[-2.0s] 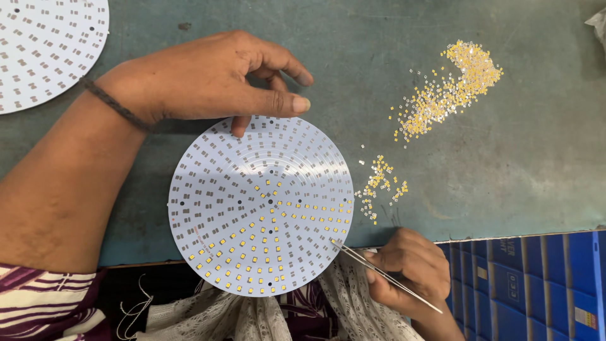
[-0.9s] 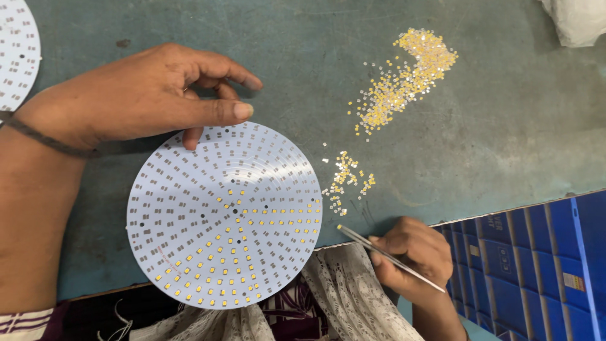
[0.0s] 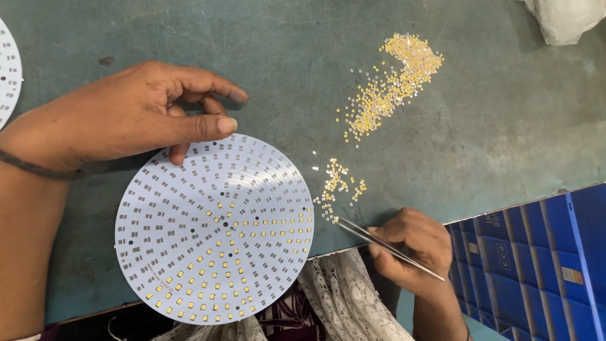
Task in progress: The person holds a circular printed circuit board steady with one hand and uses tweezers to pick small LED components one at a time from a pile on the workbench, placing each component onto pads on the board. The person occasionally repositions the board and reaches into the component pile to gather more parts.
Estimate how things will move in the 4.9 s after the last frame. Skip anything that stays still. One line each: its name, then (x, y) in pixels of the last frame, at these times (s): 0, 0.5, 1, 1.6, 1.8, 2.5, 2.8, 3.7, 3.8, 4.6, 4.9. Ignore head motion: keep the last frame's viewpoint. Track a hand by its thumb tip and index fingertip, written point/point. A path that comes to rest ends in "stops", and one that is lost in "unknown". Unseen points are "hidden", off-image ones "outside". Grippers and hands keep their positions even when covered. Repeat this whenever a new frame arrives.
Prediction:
metal tweezers: (390, 249) (392, 252) (377, 278) (372, 292) (377, 276) (389, 257) (389, 250) (388, 256) (387, 252) (374, 270) (357, 263)
tiny yellow LED chip: (335, 220) (337, 225) (319, 250) (315, 260) (313, 260) hidden hidden hidden hidden hidden hidden
left hand: (230, 131)/(240, 106) (231, 128)/(241, 101) (242, 132)/(252, 102) (245, 132)/(253, 101) (242, 132)/(252, 103) (240, 132)/(248, 104) (236, 133)/(244, 107) (238, 132)/(246, 104) (238, 131)/(244, 104) (253, 128)/(261, 99) (256, 127)/(258, 98)
right hand: (368, 243)/(383, 240) (370, 246)/(381, 241) (352, 271)/(367, 265) (349, 281)/(361, 274) (352, 266)/(368, 261) (363, 249)/(375, 245) (367, 239)/(379, 234) (363, 247)/(376, 243) (363, 243)/(375, 235) (345, 256)/(359, 254) (333, 257)/(346, 252)

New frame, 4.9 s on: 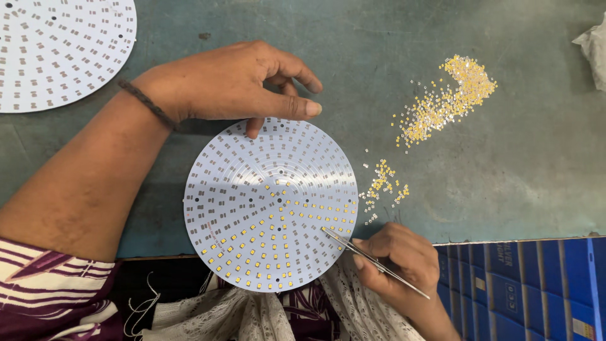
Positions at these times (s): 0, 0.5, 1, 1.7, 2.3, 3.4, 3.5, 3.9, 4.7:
metal tweezers: (377, 264) (432, 214) (415, 238) (407, 230) (355, 267) (405, 247) (404, 245) (380, 268) (408, 248)
left hand: (312, 118)/(312, 91) (298, 118)/(304, 100) (296, 119)/(297, 98) (297, 119)/(296, 98) (315, 115)/(313, 90) (292, 118)/(297, 96) (291, 118)/(296, 97) (304, 116)/(310, 93) (300, 119)/(301, 97)
right hand: (354, 254)/(368, 251) (410, 198)/(418, 196) (393, 227)/(407, 227) (387, 219)/(401, 219) (336, 252)/(347, 250) (384, 230)/(400, 233) (384, 230)/(398, 232) (357, 251)/(369, 249) (385, 231)/(399, 232)

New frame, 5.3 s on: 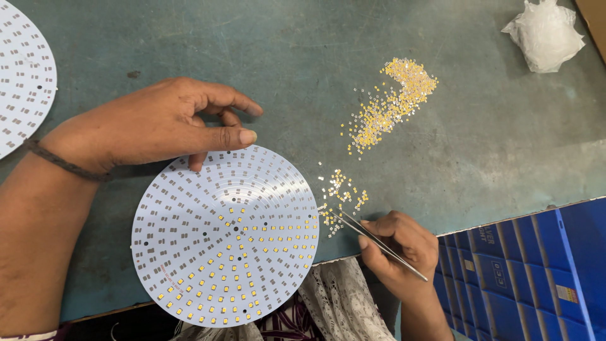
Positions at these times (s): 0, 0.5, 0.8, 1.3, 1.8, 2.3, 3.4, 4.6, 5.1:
metal tweezers: (383, 246) (383, 246) (356, 279) (375, 265) (386, 235) (383, 233) (330, 278) (374, 242) (377, 246)
left hand: (249, 142)/(255, 117) (253, 143)/(259, 117) (261, 136)/(268, 107) (270, 135)/(265, 107) (265, 137)/(263, 112) (265, 137)/(261, 112) (260, 132)/(263, 106) (257, 140)/(255, 113) (267, 133)/(262, 107)
right hand: (359, 234)/(373, 233) (362, 234)/(373, 235) (333, 268)/(347, 267) (349, 256)/(360, 253) (367, 225)/(377, 225) (363, 225)/(374, 225) (305, 266)/(317, 261) (355, 229)/(367, 229) (357, 228)/(366, 230)

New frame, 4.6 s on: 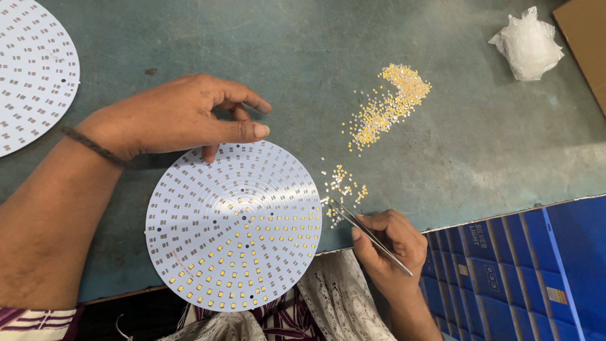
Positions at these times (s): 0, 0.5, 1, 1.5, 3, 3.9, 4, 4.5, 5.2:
metal tweezers: (374, 239) (377, 243) (316, 285) (376, 236) (382, 229) (320, 294) (319, 294) (320, 278) (308, 285)
left hand: (264, 139)/(261, 115) (274, 132)/(268, 109) (273, 129)/(268, 104) (266, 136)/(261, 114) (273, 134)/(269, 109) (272, 127)/(268, 102) (272, 127)/(268, 102) (271, 128)/(265, 101) (267, 129)/(264, 103)
right hand: (356, 227)/(367, 227) (358, 226)/(366, 228) (295, 269)/(310, 268) (357, 219)/(366, 219) (367, 217)/(373, 213) (300, 274)/(311, 274) (299, 275)/(310, 273) (300, 266)/(315, 263) (291, 271)/(303, 267)

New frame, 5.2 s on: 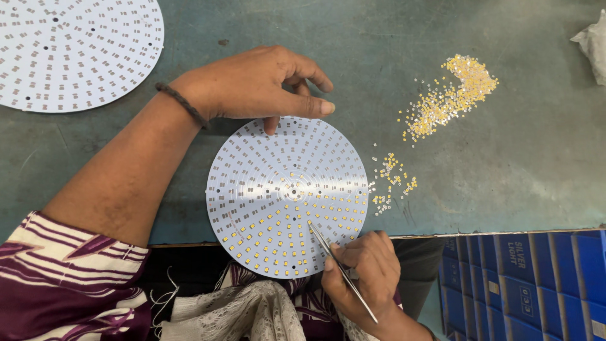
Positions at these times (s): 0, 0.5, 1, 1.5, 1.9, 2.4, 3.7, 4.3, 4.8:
metal tweezers: (344, 273) (412, 250) (420, 250) (377, 270) (399, 266) (423, 241) (393, 276) (424, 243) (420, 242)
left hand: (325, 114)/(321, 89) (311, 119)/(308, 102) (309, 119)/(310, 98) (324, 117)/(321, 93) (314, 118)/(317, 96) (308, 119)/(308, 101) (324, 118)/(324, 93) (312, 120)/(313, 97) (315, 119)/(312, 99)
right hand: (328, 256)/(340, 254) (392, 232)/(410, 238) (396, 232)/(409, 232) (356, 259)/(368, 253) (373, 249)/(386, 250) (402, 228)/(418, 232) (370, 265)/(382, 260) (401, 228)/(415, 230) (395, 229)/(414, 230)

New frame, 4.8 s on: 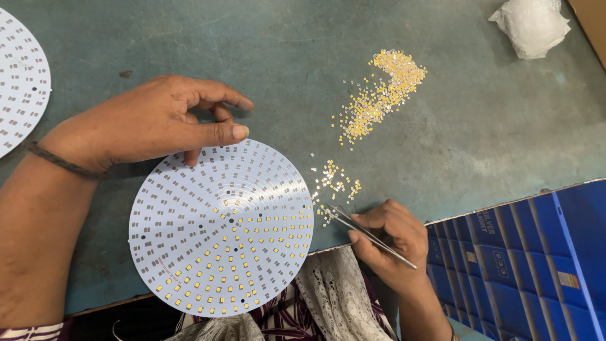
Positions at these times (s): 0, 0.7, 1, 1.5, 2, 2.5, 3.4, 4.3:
metal tweezers: (374, 239) (375, 237) (366, 276) (359, 291) (371, 245) (368, 248) (376, 240) (377, 239)
left hand: (244, 136)/(243, 113) (248, 136)/(252, 111) (253, 132)/(255, 105) (252, 132)/(253, 103) (245, 135)/(248, 110) (243, 139)/(244, 112) (244, 139)/(245, 111) (249, 137)/(253, 110)
right hand: (349, 230)/(367, 228) (352, 227)/(364, 225) (339, 267)/(355, 266) (337, 278)/(351, 279) (349, 236)/(363, 231) (345, 240)/(360, 233) (354, 230)/(367, 228) (357, 228)/(368, 228)

